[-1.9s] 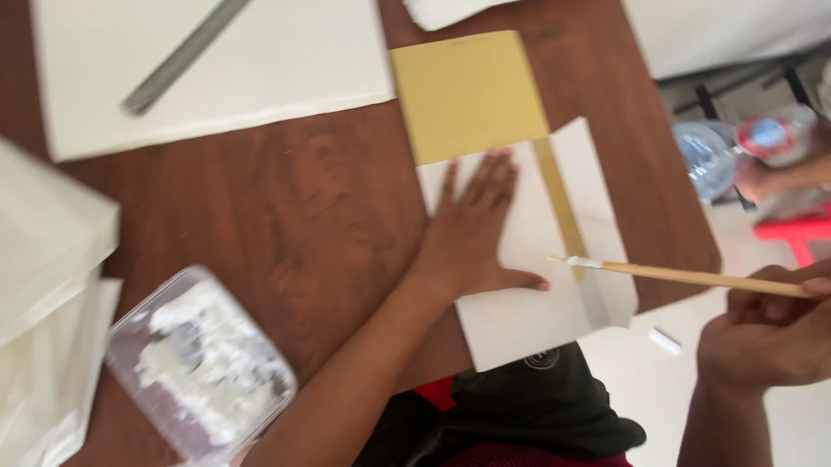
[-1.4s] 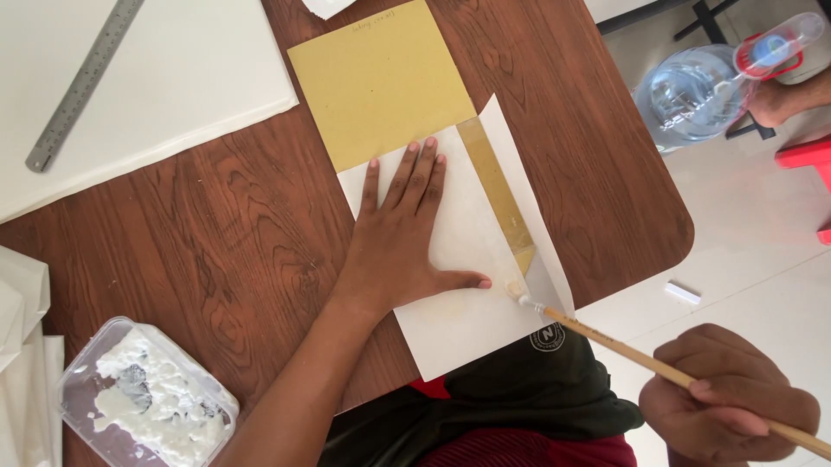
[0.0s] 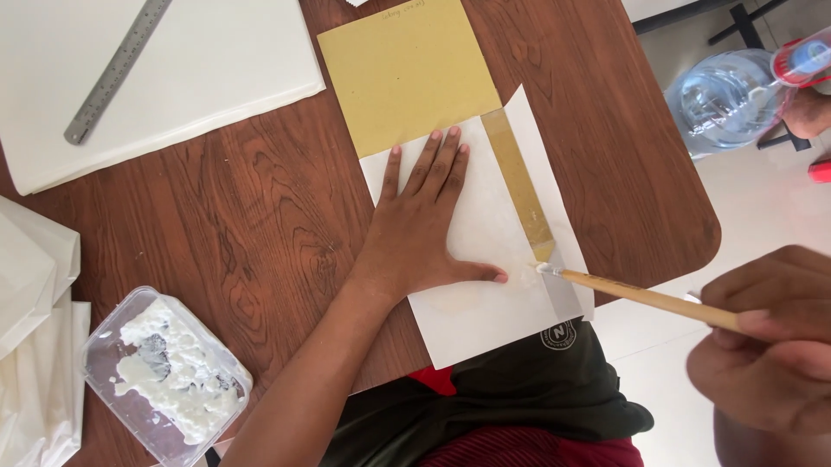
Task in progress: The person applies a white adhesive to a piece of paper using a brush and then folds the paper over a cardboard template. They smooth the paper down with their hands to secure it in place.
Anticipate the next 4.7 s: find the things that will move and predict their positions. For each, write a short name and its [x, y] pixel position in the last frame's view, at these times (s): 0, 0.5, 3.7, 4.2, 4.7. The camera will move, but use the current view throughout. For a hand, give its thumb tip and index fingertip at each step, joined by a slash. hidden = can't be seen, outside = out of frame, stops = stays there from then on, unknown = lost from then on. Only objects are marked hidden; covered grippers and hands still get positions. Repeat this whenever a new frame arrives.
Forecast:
wooden glue brush: [695, 311] [700, 365] hidden [168, 321] [147, 321]
left hand: [510, 283]/[463, 143] [510, 280]/[465, 142] [530, 268]/[477, 144] unknown
right hand: [801, 329]/[754, 321] [785, 398]/[731, 391] unknown

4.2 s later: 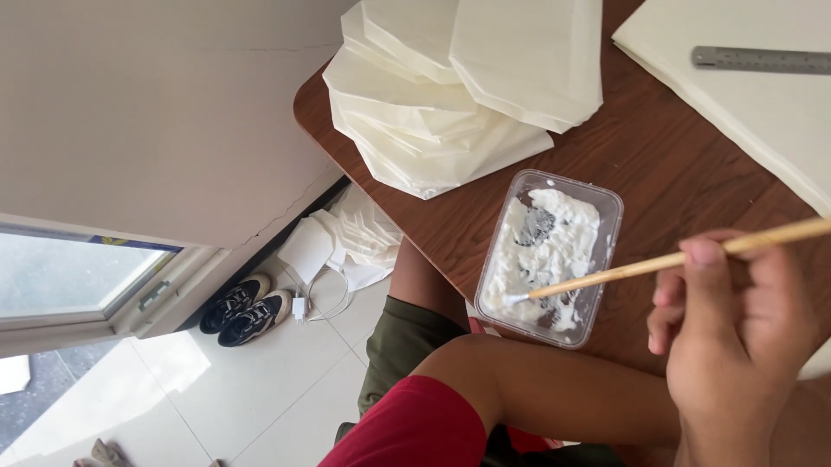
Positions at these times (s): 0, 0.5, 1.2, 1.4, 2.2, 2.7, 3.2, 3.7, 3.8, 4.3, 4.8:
wooden glue brush: [669, 261] [580, 212] stops
white paper sheet: [818, 361] [818, 361] [818, 361] outside outside outside outside outside outside outside outside
right hand: [711, 246]/[697, 257] [697, 304]/[722, 267] outside outside outside outside outside outside outside outside outside

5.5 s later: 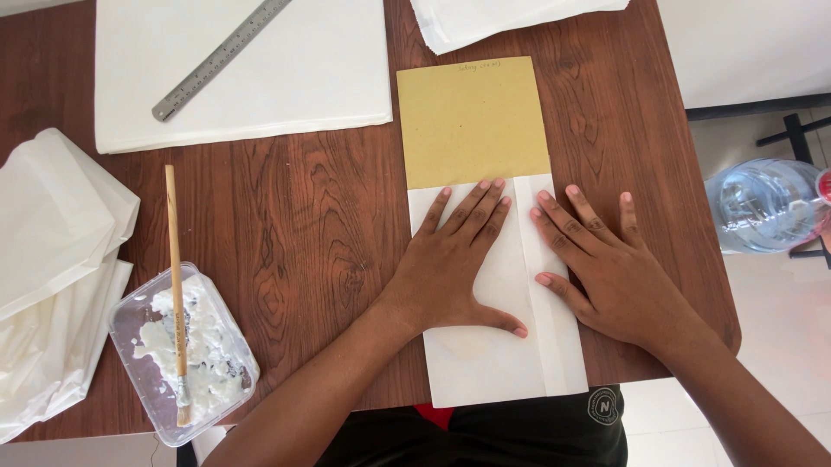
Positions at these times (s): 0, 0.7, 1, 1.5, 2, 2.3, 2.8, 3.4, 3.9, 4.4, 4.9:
white paper sheet: [496, 285] [496, 285] [496, 285] [511, 311] [497, 325] [496, 325] [497, 337] [484, 357] [487, 355] [488, 316] [485, 302]
yellow cardboard template: [473, 125] [473, 125] [473, 125] [505, 163] [476, 206] [470, 200] [462, 209] [458, 209] [464, 202] [474, 163] [482, 145]
left hand: [526, 337]/[507, 196] [505, 215]/[520, 182] [500, 202]/[511, 190] [513, 356]/[522, 292] [489, 457]/[477, 401] [486, 462]/[481, 409] [437, 426]/[473, 391] [448, 384]/[473, 330] [500, 451]/[490, 346] [485, 343]/[477, 332] [480, 296]/[471, 300]
right hand: [541, 280]/[534, 211] [543, 304]/[531, 251] [557, 433]/[548, 374] outside [567, 437]/[582, 424] [571, 425]/[573, 425] [583, 428]/[582, 434] [534, 449]/[560, 419] [534, 388]/[528, 350] [507, 373]/[512, 319] [520, 319]/[519, 319]

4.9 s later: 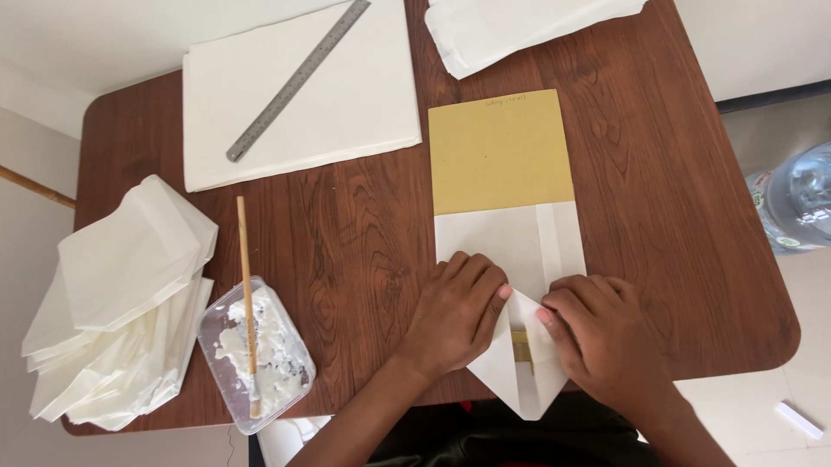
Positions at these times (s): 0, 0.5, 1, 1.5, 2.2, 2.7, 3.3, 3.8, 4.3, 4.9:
white paper sheet: [514, 298] [514, 294] [512, 296] [511, 291] stops
yellow cardboard template: [500, 154] [497, 149] [487, 155] [483, 148] stops
left hand: [505, 289]/[498, 296] [504, 279]/[493, 289] [519, 277]/[505, 282] [515, 268]/[493, 267] [493, 300]/[514, 255] [494, 306]/[515, 258] [493, 310]/[514, 262] [493, 307]/[512, 261] [492, 294]/[505, 256] [479, 294]/[493, 266]
right hand: [547, 312]/[548, 313] [543, 293]/[539, 291] [529, 293]/[539, 283] [533, 331]/[520, 306] [533, 364]/[531, 302] [536, 382]/[536, 304] outside/[534, 408] outside/[520, 426] [544, 375]/[521, 340] [514, 324]/[497, 285]

